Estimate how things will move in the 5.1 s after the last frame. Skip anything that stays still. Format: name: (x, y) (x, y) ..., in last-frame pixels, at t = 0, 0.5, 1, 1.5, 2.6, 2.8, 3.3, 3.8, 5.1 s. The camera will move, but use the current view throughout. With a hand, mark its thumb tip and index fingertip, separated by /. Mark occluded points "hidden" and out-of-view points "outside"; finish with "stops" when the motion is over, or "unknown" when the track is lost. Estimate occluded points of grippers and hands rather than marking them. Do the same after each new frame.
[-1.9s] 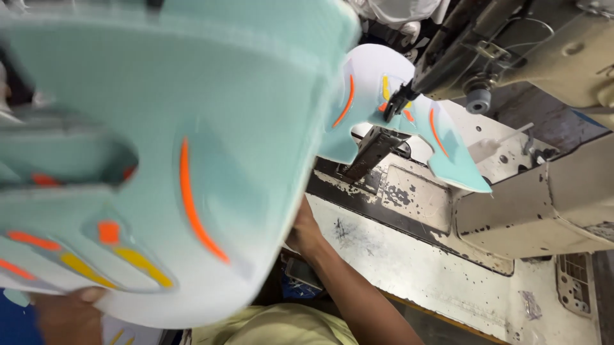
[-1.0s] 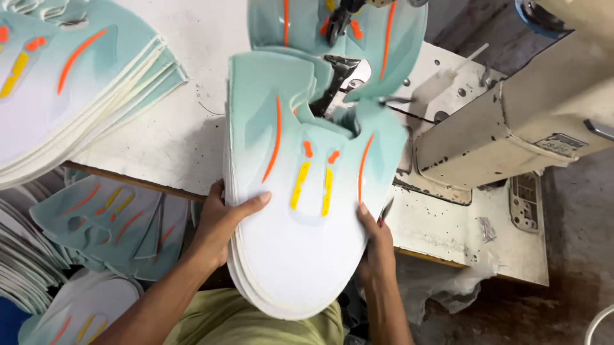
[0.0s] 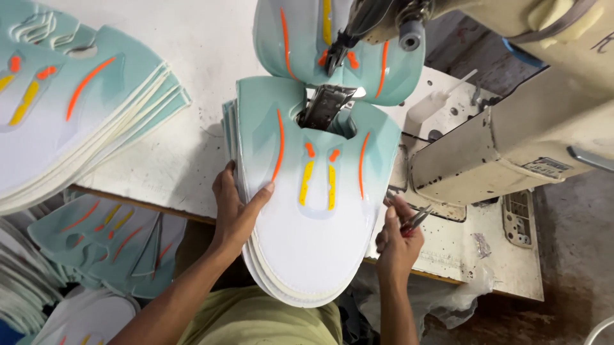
stack of teal and white shoe uppers: (315, 196) (316, 195) (318, 193) (309, 193) (311, 202) (309, 203) (299, 255) stops
teal and white shoe upper: (340, 34) (344, 26) (349, 34) (350, 26) (330, 45) stops
teal and white shoe upper: (319, 188) (322, 188) (323, 187) (317, 182) (316, 192) (314, 192) (303, 217) (325, 166) (326, 119)
red-handled scissors: (413, 223) (421, 183) (430, 140) (326, 176) (385, 224) (394, 218) (404, 219) (436, 199) (426, 123)
left hand: (270, 188)/(229, 162) (273, 186)/(236, 158) (275, 186)/(236, 158) (279, 53)/(267, 27) (277, 226)/(240, 180) (272, 214)/(234, 173) (250, 216)/(256, 182) (257, 151)/(251, 123) (288, 97)/(281, 72)
right hand: (394, 207)/(393, 197) (419, 92)/(432, 81) (436, 122)/(433, 124) (330, 181)/(321, 155) (351, 222)/(382, 205) (359, 219)/(382, 201) (360, 221)/(372, 194) (391, 191)/(398, 191) (383, 122)/(395, 104)

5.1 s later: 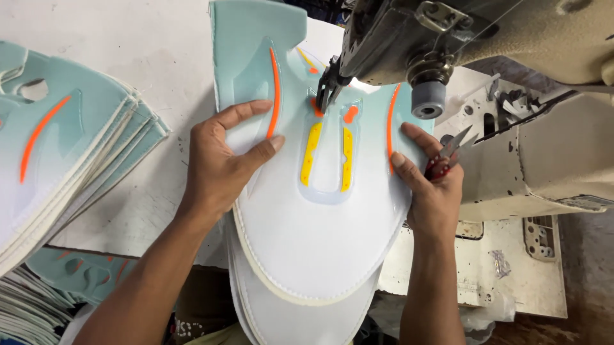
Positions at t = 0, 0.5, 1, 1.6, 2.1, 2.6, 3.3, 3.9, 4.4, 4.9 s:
teal and white shoe upper: (315, 53) (315, 53) (308, 2) outside hidden hidden hidden hidden hidden hidden
teal and white shoe upper: (328, 161) (333, 140) (333, 140) (333, 140) (337, 155) (333, 150) (340, 116) (352, 116) (359, 129) (361, 122)
red-handled scissors: (445, 157) (409, 129) (375, 102) (414, 145) (449, 185) (437, 158) (444, 125) (383, 218) (321, 247) (456, 72)
left hand: (282, 141)/(272, 109) (207, 94)/(172, 68) (255, 4)/(264, 6) outside (253, 195)/(212, 125) (294, 200)/(286, 153) (300, 156)/(295, 112) (280, 103)/(288, 54) (325, 181)/(306, 137) (310, 149)/(308, 108)
right hand: (395, 157)/(408, 131) (452, 163)/(459, 144) (383, 113)/(398, 110) (373, 81)/(365, 59) (426, 196)/(428, 151) (391, 163)/(394, 137) (396, 131)/(401, 107) (356, 204)/(365, 166) (325, 255)/(332, 210) (454, 68)/(459, 61)

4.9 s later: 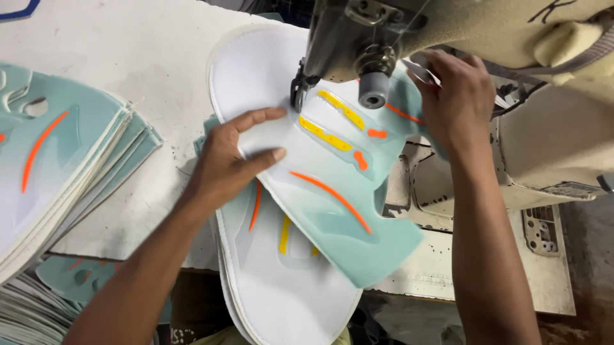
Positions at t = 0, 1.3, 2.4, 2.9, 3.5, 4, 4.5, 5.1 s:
teal and white shoe upper: (332, 125) (307, 115) (303, 81) (303, 81) (303, 81) (303, 81) (303, 81) (297, 63)
teal and white shoe upper: (296, 249) (296, 249) (303, 240) (359, 344) (299, 209) (307, 184) (315, 164) (315, 150)
red-handled scissors: (424, 73) (417, 176) (383, 245) (483, 328) (415, 227) (421, 197) (425, 169) (374, 106)
thin black strip: hidden hidden hidden hidden (381, 234) (376, 211) (386, 189) (385, 177)
left hand: (284, 152)/(283, 114) (233, 126)/(228, 76) (249, 249)/(212, 216) outside/(301, 343) (246, 182)/(244, 156) (255, 157)/(250, 132) (261, 134)/(253, 109) (233, 43)/(247, 51)
right hand: (421, 70)/(426, 62) (380, 167)/(406, 138) (361, 242)/(365, 228) (434, 314)/(485, 271) (366, 214)/(388, 182) (372, 188)/(393, 160) (380, 161)/(396, 138) (376, 116)/(387, 107)

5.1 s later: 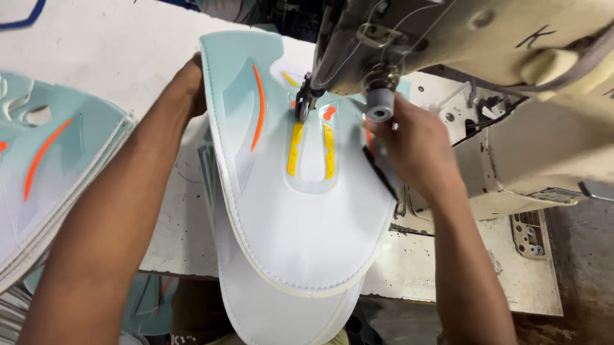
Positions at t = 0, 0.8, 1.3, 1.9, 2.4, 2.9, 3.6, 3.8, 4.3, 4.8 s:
teal and white shoe upper: (293, 69) (280, 11) hidden hidden hidden hidden hidden hidden hidden hidden
teal and white shoe upper: (313, 153) (313, 153) (313, 164) (311, 164) (316, 158) (315, 136) (321, 122) (330, 122) (330, 135) (331, 135)
red-handled scissors: (369, 110) hidden hidden hidden (417, 170) (417, 145) (412, 161) (384, 207) (321, 238) (427, 98)
left hand: (231, 50)/(244, 58) (185, 5)/outside (269, 213)/(262, 171) (276, 212)/(266, 170) (281, 202)/(268, 159) (279, 169)/(266, 127) (277, 128)/(278, 87) (280, 121)/(287, 73) (300, 201)/(278, 156) (273, 166)/(277, 124)
right hand: (371, 120)/(381, 111) (408, 100)/(410, 77) (436, 224)/(439, 214) (447, 278)/(458, 255) (376, 179)/(378, 157) (374, 153)/(379, 131) (369, 164)/(372, 151) (350, 200)/(350, 182) (309, 235)/(306, 211) (411, 101)/(416, 82)

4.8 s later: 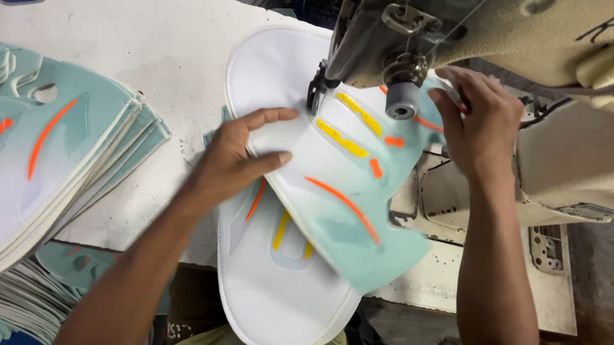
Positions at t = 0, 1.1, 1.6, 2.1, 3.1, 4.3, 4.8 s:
teal and white shoe upper: (349, 128) (320, 115) (324, 100) (324, 100) (324, 100) (324, 100) (321, 56)
teal and white shoe upper: (293, 244) (293, 244) (293, 244) (293, 250) (300, 236) (316, 161) (337, 154)
red-handled scissors: (455, 96) (429, 172) (451, 160) (393, 261) (431, 242) (443, 167) (429, 124)
left hand: (287, 157)/(293, 114) (246, 126)/(238, 76) (194, 94)/(192, 73) (252, 256)/(217, 212) (255, 193)/(257, 177) (266, 144)/(263, 122) (253, 49)/(252, 58)
right hand: (437, 98)/(445, 78) (391, 167)/(414, 135) (431, 156)/(422, 154) (366, 259)/(386, 238) (392, 224)/(412, 207) (395, 162)/(406, 142) (411, 119)/(420, 101)

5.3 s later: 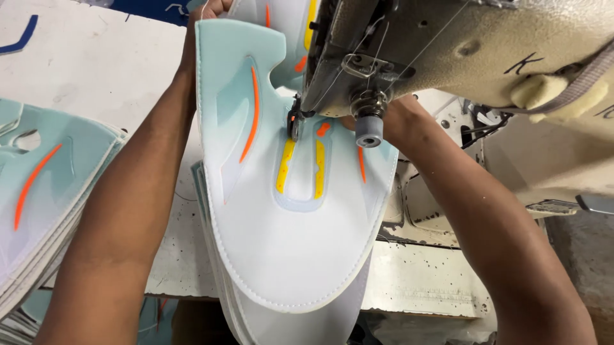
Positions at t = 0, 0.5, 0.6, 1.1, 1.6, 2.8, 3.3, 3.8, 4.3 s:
teal and white shoe upper: (302, 169) (302, 169) (300, 199) (296, 178) (297, 153) (314, 167) (316, 157) (302, 186) (292, 168)
red-handled scissors: (408, 181) (430, 223) (410, 220) (399, 175) (398, 155) (352, 317) (394, 260) (430, 209) (413, 218)
left hand: (239, 8)/outside (236, 224)/(218, 166) (262, 251)/(261, 200) (269, 218)/(261, 178) (270, 190)/(263, 152) (279, 207)/(267, 168) (258, 187)/(261, 150) (238, 175)/(230, 121) (215, 179)/(212, 135)
right hand: (346, 116)/(345, 101) (402, 214)/(407, 184) (386, 224)/(389, 186) (362, 185)/(364, 160) (360, 163)/(364, 142) (330, 297)/(313, 279) (384, 112)/(395, 110) (387, 214)/(396, 194) (371, 212)/(391, 180)

